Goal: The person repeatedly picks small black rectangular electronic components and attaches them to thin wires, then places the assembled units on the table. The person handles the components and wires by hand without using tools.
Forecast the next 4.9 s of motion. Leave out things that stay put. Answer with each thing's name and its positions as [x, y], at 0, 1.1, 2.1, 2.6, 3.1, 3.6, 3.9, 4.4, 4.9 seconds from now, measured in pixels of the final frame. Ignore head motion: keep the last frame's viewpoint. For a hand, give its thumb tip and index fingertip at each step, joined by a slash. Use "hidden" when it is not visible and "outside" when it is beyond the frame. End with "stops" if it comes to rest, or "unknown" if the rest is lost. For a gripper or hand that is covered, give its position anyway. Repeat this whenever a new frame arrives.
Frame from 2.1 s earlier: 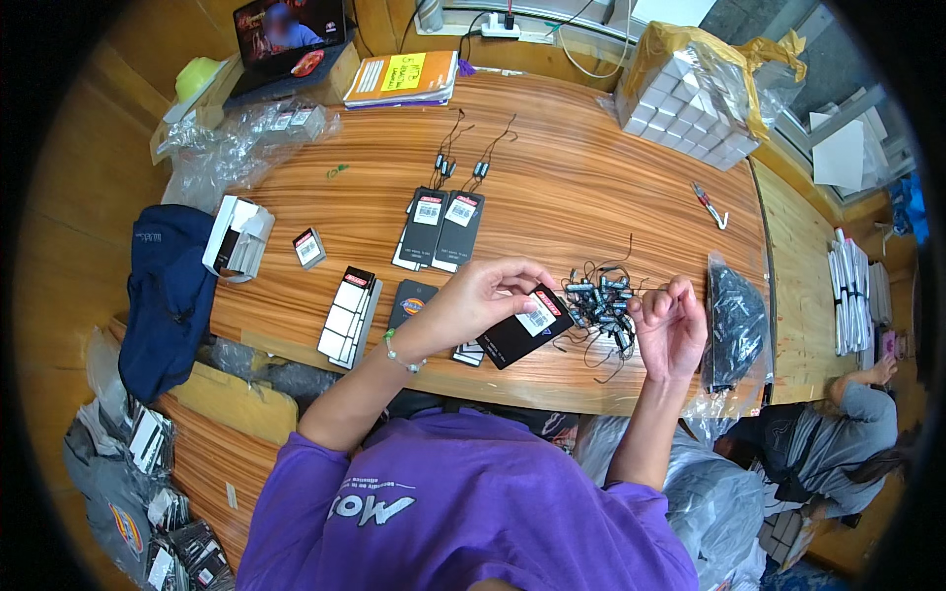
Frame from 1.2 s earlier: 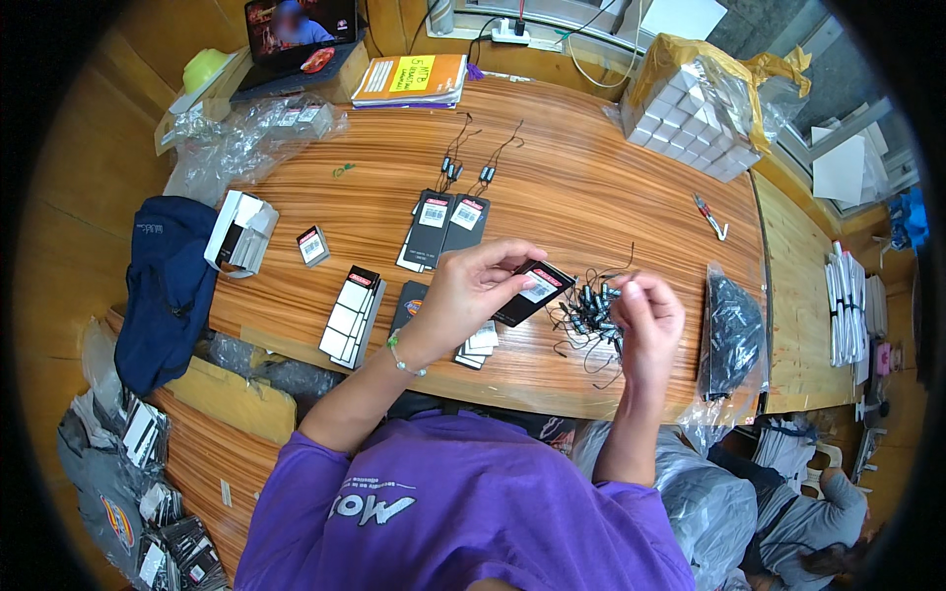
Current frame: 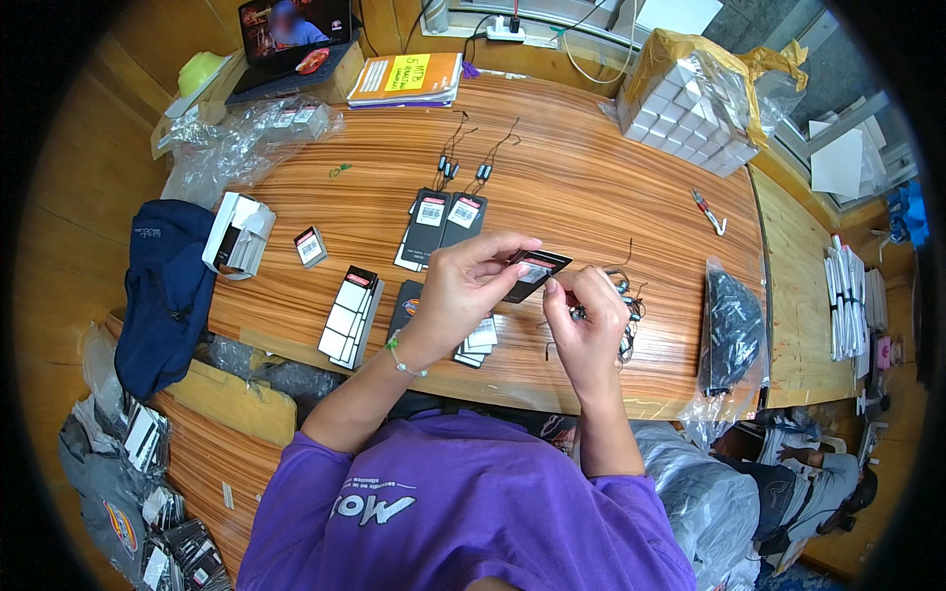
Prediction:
black hang tag with barcode label: [535, 273] [542, 276] [559, 297] [567, 306] [525, 302] [524, 298] [528, 305] [521, 299] [509, 310]
black string with plastic seal: [578, 312] [582, 290] [581, 295] [581, 297] [570, 289] [565, 285] hidden hidden hidden
long white hang tag: [347, 315] [347, 315] [345, 314] [343, 313] [511, 279] [514, 267] [529, 263] [507, 244] [520, 218]
left hand: [524, 269]/[535, 241] [538, 289]/[551, 268] [442, 283]/[448, 247] [352, 295]/[351, 260] [516, 270]/[514, 254] [524, 276]/[526, 263] [522, 278]/[529, 263] [521, 281]/[540, 273] [522, 280]/[530, 265]
right hand: [551, 286]/[558, 289] [547, 280]/[579, 266] [642, 266]/[634, 264] [604, 274]/[603, 266] [546, 270]/[561, 246] [545, 268]/[560, 244] [547, 266]/[558, 237] [562, 267]/[555, 241] [556, 268]/[553, 262]

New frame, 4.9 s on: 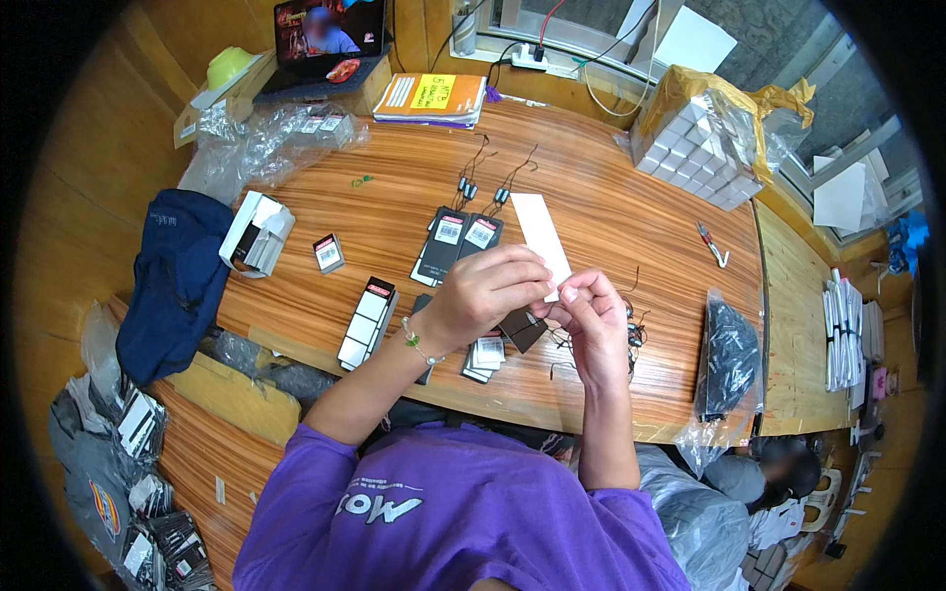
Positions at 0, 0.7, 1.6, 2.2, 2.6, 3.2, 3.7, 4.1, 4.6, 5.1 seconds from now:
black hang tag with barcode label: [522, 328] hidden [534, 318] [529, 323] [536, 341] [538, 317] [531, 330] [515, 345] [507, 329] [482, 263]
black string with plastic seal: hidden [555, 318] [551, 298] [550, 305] [552, 316] [569, 245] [582, 278] [578, 288] [571, 244] [561, 190]
long white hang tag: [541, 242] hidden hidden hidden hidden hidden hidden [482, 360] hidden hidden
left hand: [536, 300]/[545, 287] [537, 295]/[545, 286] [542, 288]/[548, 280] [547, 297]/[552, 294] [550, 302]/[556, 304] [546, 297]/[545, 254] [541, 304]/[560, 286] [536, 323]/[553, 302] [533, 347]/[542, 297] [513, 277]/[518, 217]
right hand: [568, 291]/[565, 285] [659, 263]/[654, 258] [563, 303]/[574, 280] [556, 308]/[570, 295] [555, 319]/[566, 303] [578, 268]/[552, 273] [610, 263]/[590, 261] [650, 221]/[634, 233] unknown

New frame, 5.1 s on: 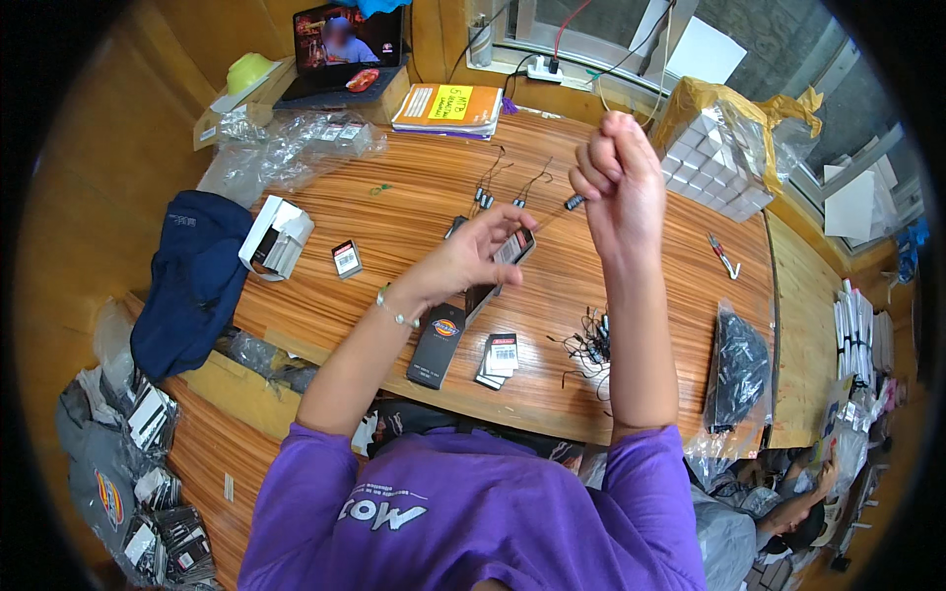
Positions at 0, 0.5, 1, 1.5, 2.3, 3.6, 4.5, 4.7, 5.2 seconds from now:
black string with plastic seal: [573, 201] [523, 194] [513, 209] stops
black hang tag with logo: [436, 346] [436, 346] [436, 346] [436, 346] [431, 339] [529, 369] [551, 374] [570, 362] [581, 357]
small barcode tag: [503, 352] [503, 352] [503, 352] [503, 352] [507, 357] [514, 359] [544, 374] [564, 361] [572, 355]
black string with plastic seal: hidden hidden hidden hidden hidden [599, 356] [600, 343] [597, 345] [620, 360]
left hand: [526, 286]/[532, 227] [496, 239]/[500, 220] [494, 245]/[491, 220] [433, 349]/[441, 296] [437, 337]/[440, 296] [500, 349]/[508, 338] [545, 366]/[553, 359] [570, 353]/[576, 344] [578, 346]/[581, 338]
right hand: [626, 117]/[612, 130] [548, 125]/[538, 135] [523, 138]/[515, 150] [519, 212]/[521, 219] [506, 361]/[511, 343] [598, 360]/[604, 358] [606, 355]/[612, 349] [603, 352]/[608, 343] [663, 355]/[663, 343]

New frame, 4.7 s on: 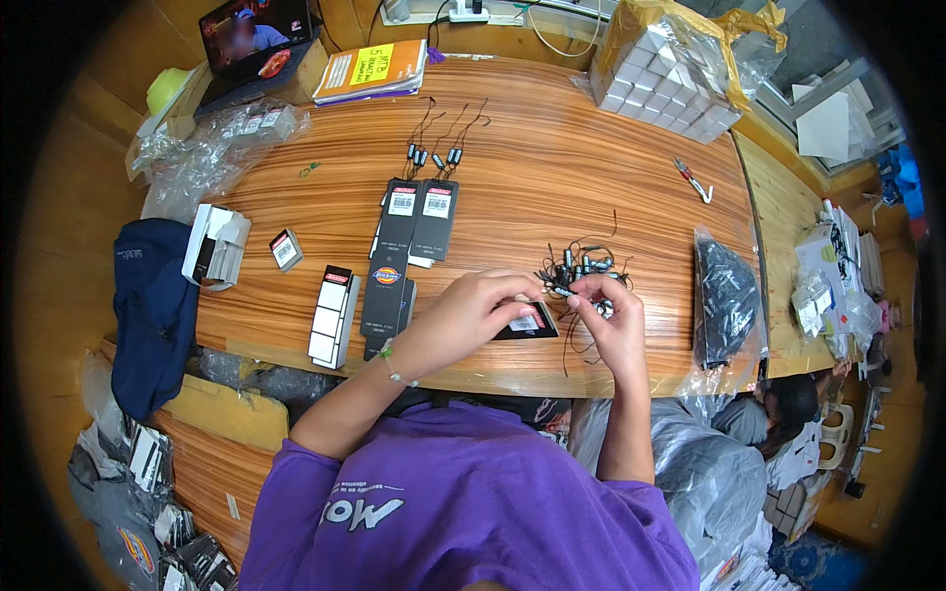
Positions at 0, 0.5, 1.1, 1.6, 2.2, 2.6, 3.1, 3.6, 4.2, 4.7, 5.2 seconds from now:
black hang tag with logo: [523, 322] [529, 314] [520, 283] [525, 265] [527, 253] [522, 262] [515, 260] [514, 251] [508, 259] [513, 260] [510, 269]
small barcode tag: [525, 318] [534, 308] [524, 275] [526, 259] hidden hidden hidden hidden hidden hidden hidden
black string with plastic seal: [563, 293] [589, 307] [621, 292] [576, 295] [567, 284] hidden hidden hidden hidden hidden hidden
left hand: [531, 308]/[538, 296] [540, 297]/[543, 287] [521, 264]/[526, 250] [517, 252]/[519, 233] [522, 264]/[527, 248] [515, 271]/[531, 251] [507, 271]/[518, 250] [504, 258]/[512, 242] [505, 267]/[516, 249] [506, 269]/[513, 254] [505, 269]/[509, 255]
right hand: [571, 299]/[575, 289] [637, 295]/[635, 283] [662, 260]/[657, 250] [547, 272]/[563, 254] [537, 263]/[560, 242] [544, 262]/[563, 237] [533, 262]/[556, 232] [524, 261]/[547, 224] [526, 258]/[548, 228] [526, 269]/[539, 254] [520, 272]/[530, 264]

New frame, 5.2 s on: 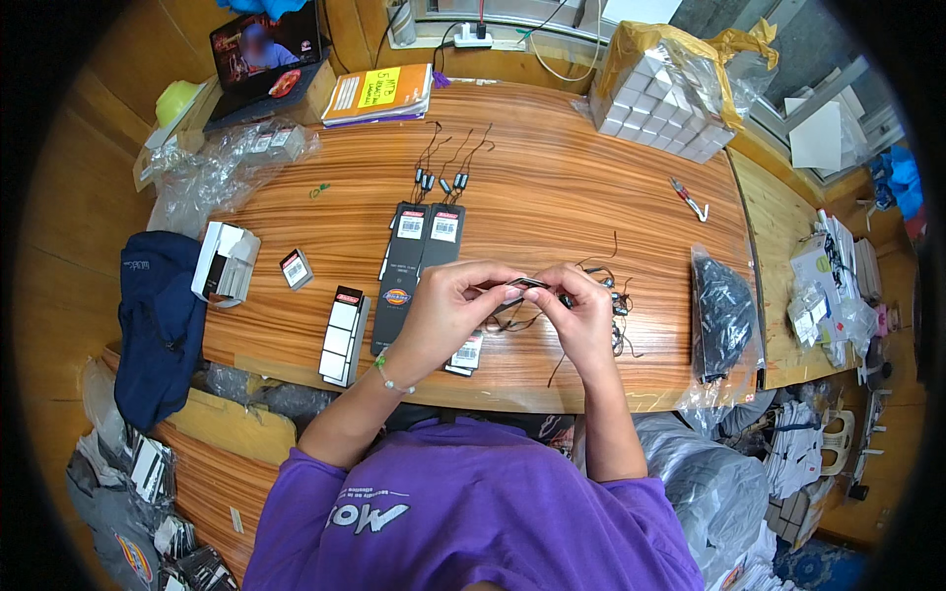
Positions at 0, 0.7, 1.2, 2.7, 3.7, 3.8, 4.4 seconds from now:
black hang tag with logo: [517, 291] [509, 305] [504, 314] [497, 319] [495, 324] [499, 323] [519, 287]
small barcode tag: hidden hidden [509, 305] hidden hidden hidden [517, 279]
long white hang tag: [341, 334] [341, 334] [341, 334] [496, 269] [460, 243] [466, 259] [477, 295]
left hand: [512, 291]/[516, 278] [511, 295]/[525, 285] [503, 302]/[515, 275] [496, 281]/[495, 261] [500, 297]/[511, 287] [500, 299]/[510, 290] [509, 290]/[501, 263]
right hand: [526, 294]/[535, 286] [546, 281]/[536, 289] [620, 231]/[608, 230] [518, 273]/[526, 260] [553, 250]/[543, 252] [564, 245]/[556, 247] [600, 222]/[588, 218]

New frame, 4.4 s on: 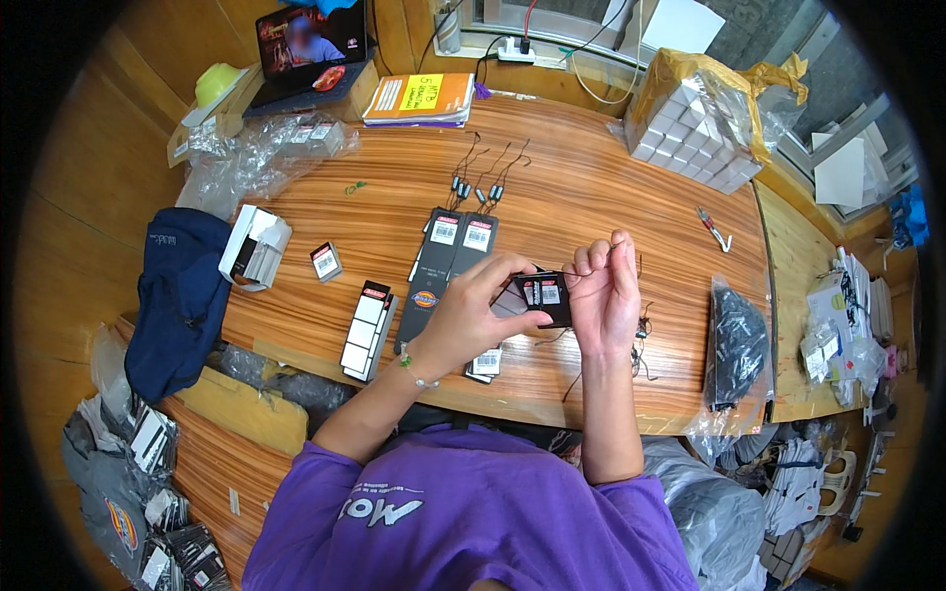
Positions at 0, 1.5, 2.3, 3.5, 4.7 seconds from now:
black hang tag with logo: [547, 300] [528, 331] [540, 309] [471, 250] [468, 253]
small barcode tag: [545, 293] hidden [542, 302] [475, 231] [470, 236]
black string with plastic seal: hidden [530, 289] [579, 243] [497, 190] [491, 194]
black hang tag with logo: [420, 307] [420, 307] [420, 307] [420, 307] [416, 340]
left hand: [537, 303]/[532, 276] [519, 287]/[531, 278] [538, 289]/[535, 241] [473, 231]/[479, 211] [425, 332]/[422, 288]
right hand: [629, 244]/[618, 240] [542, 293]/[557, 276] [580, 259]/[556, 284] [540, 96]/[526, 102] [491, 365]/[496, 332]

